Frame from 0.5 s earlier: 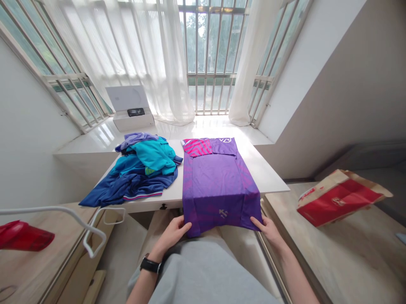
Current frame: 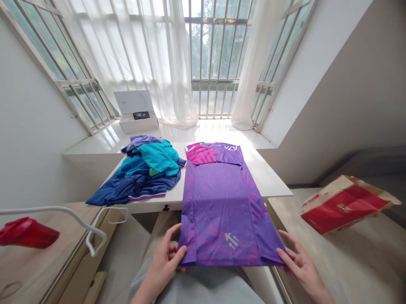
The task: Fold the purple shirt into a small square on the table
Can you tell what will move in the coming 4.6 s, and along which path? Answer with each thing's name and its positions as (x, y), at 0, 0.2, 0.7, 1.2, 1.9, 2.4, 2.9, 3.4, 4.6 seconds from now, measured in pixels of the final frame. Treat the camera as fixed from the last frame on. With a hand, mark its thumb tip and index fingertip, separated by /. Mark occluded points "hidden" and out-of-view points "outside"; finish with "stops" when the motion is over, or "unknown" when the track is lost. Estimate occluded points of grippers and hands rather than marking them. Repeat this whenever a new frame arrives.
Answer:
purple shirt with pink stripes: (222, 198) (223, 203) (218, 178) (219, 183) (220, 181) (220, 180) (217, 179) (221, 188) (219, 175)
left hand: (186, 244)/(183, 228) (186, 243)/(186, 251) (193, 173)/(192, 175) (194, 171)/(195, 168) (188, 169)/(192, 166) (201, 181)/(199, 170) (189, 203)/(196, 185) (185, 207)/(194, 201) (193, 153)/(191, 156)
right hand: (277, 248)/(275, 233) (289, 252)/(288, 253) (251, 182)/(249, 178) (247, 173)/(249, 175) (248, 170)/(248, 172) (234, 181)/(237, 170) (244, 204)/(247, 183) (265, 214)/(258, 205) (240, 154)/(242, 157)

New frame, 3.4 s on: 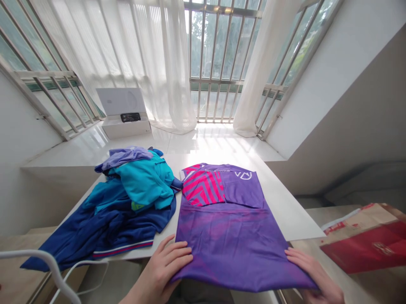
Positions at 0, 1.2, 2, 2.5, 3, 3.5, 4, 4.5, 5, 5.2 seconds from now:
purple shirt with pink stripes: (230, 223) (224, 193) (224, 189) (225, 186) (215, 183) (210, 184) (208, 182) stops
left hand: (182, 273)/(196, 261) (192, 171)/(190, 175) (209, 185)/(209, 177) (214, 187)/(207, 187) (213, 194)/(212, 182) (207, 202)/(206, 191) (192, 217)/(196, 210) (192, 208)/(193, 208) (194, 191)/(195, 192) (196, 198)/(199, 191)
right hand: (298, 276)/(288, 261) (250, 172)/(252, 175) (225, 195)/(230, 184) (215, 176)/(217, 167) (210, 174)/(208, 166) (207, 182)/(205, 174) unknown

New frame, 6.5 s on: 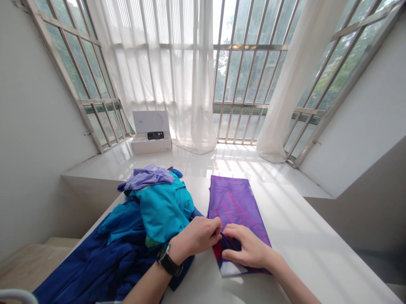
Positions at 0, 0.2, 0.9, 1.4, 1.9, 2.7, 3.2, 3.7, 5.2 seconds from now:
purple shirt with pink stripes: (236, 219) (237, 218) (236, 220) (237, 216) (236, 216) (237, 216) (237, 216) (240, 222) (263, 249)
left hand: (220, 237)/(219, 234) (219, 225)/(221, 228) (226, 280)/(223, 266) (227, 261)/(224, 265) (225, 239)/(224, 242) (232, 242)/(230, 243) (239, 257)/(226, 246) (243, 266)/(235, 253) (239, 254)/(235, 232)
right hand: (224, 255)/(226, 247) (224, 238)/(230, 244) (229, 220)/(232, 228) (230, 220)/(237, 227) (233, 222)/(235, 225) (234, 227)/(229, 229) (243, 222)/(244, 225) (247, 213)/(244, 209) (244, 246)/(236, 220)

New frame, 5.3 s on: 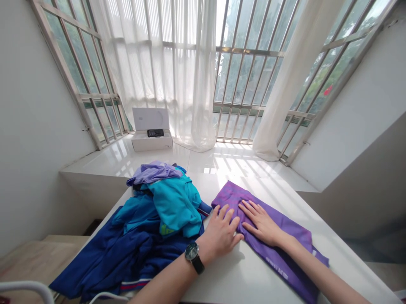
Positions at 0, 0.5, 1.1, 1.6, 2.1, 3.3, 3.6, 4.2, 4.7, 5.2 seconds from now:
purple shirt with pink stripes: (265, 231) (241, 220) (238, 225) (236, 226) (237, 226) (238, 221) (237, 223) (237, 217) stops
left hand: (244, 237)/(241, 220) (244, 237)/(235, 231) (250, 260)/(230, 250) (258, 277)/(242, 258) (264, 292)/(245, 259) (246, 257)/(257, 265) (250, 257)/(255, 260) (249, 263)/(249, 265) (245, 265)/(256, 259) (246, 260)/(255, 266)
right hand: (243, 224)/(238, 206) (221, 201)/(229, 191) (266, 271)/(259, 251) (274, 275)/(265, 266) (274, 270)/(269, 265) (283, 259)/(277, 250) (270, 302)/(262, 291) (262, 272)/(259, 270) (263, 261)/(262, 265) (266, 260)/(271, 250)

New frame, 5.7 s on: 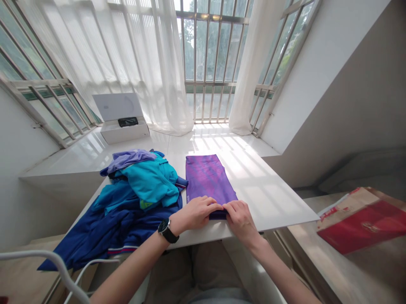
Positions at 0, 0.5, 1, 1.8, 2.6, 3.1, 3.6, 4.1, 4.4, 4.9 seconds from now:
purple shirt with pink stripes: (209, 183) (209, 185) (211, 188) (210, 191) (212, 188) (215, 183) (218, 182) (219, 200) (212, 180) (213, 176)
left hand: (208, 214)/(223, 209) (204, 214)/(209, 215) (208, 241)/(210, 214) (203, 209)/(200, 213) (209, 224)/(207, 201) (231, 222)/(229, 196) (220, 215)/(215, 197) (227, 231)/(221, 205) (223, 212)/(219, 193) (210, 197)/(212, 190)
right hand: (228, 209)/(221, 209) (233, 211)/(225, 215) (227, 230)/(223, 214) (228, 205)/(230, 210) (213, 228)/(212, 205) (236, 187)/(233, 180) (238, 201)/(233, 196) (235, 190)/(234, 180) (220, 168)/(218, 162) (222, 164)/(220, 166)

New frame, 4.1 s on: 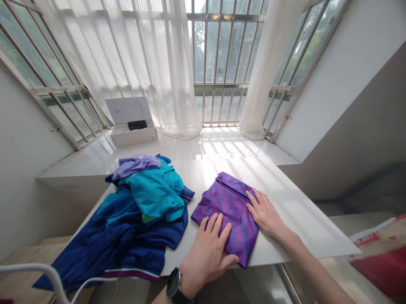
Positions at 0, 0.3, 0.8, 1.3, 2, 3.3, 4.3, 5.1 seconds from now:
purple shirt with pink stripes: (230, 215) (222, 191) (223, 186) (222, 186) (218, 180) (218, 180) (219, 180) (219, 187)
left hand: (240, 259)/(233, 224) (234, 233)/(230, 208) (219, 212)/(222, 204) (213, 209)/(214, 206) (210, 188)/(212, 185) (195, 180)/(199, 181) (201, 183)/(203, 184) (213, 190)/(214, 188)
right hand: (247, 204)/(246, 192) (231, 177)/(229, 170) (232, 173)/(231, 174) (238, 180)/(240, 182) (232, 198)/(233, 199) (231, 182)/(235, 184) (236, 181)/(239, 181) (228, 198)/(232, 199)

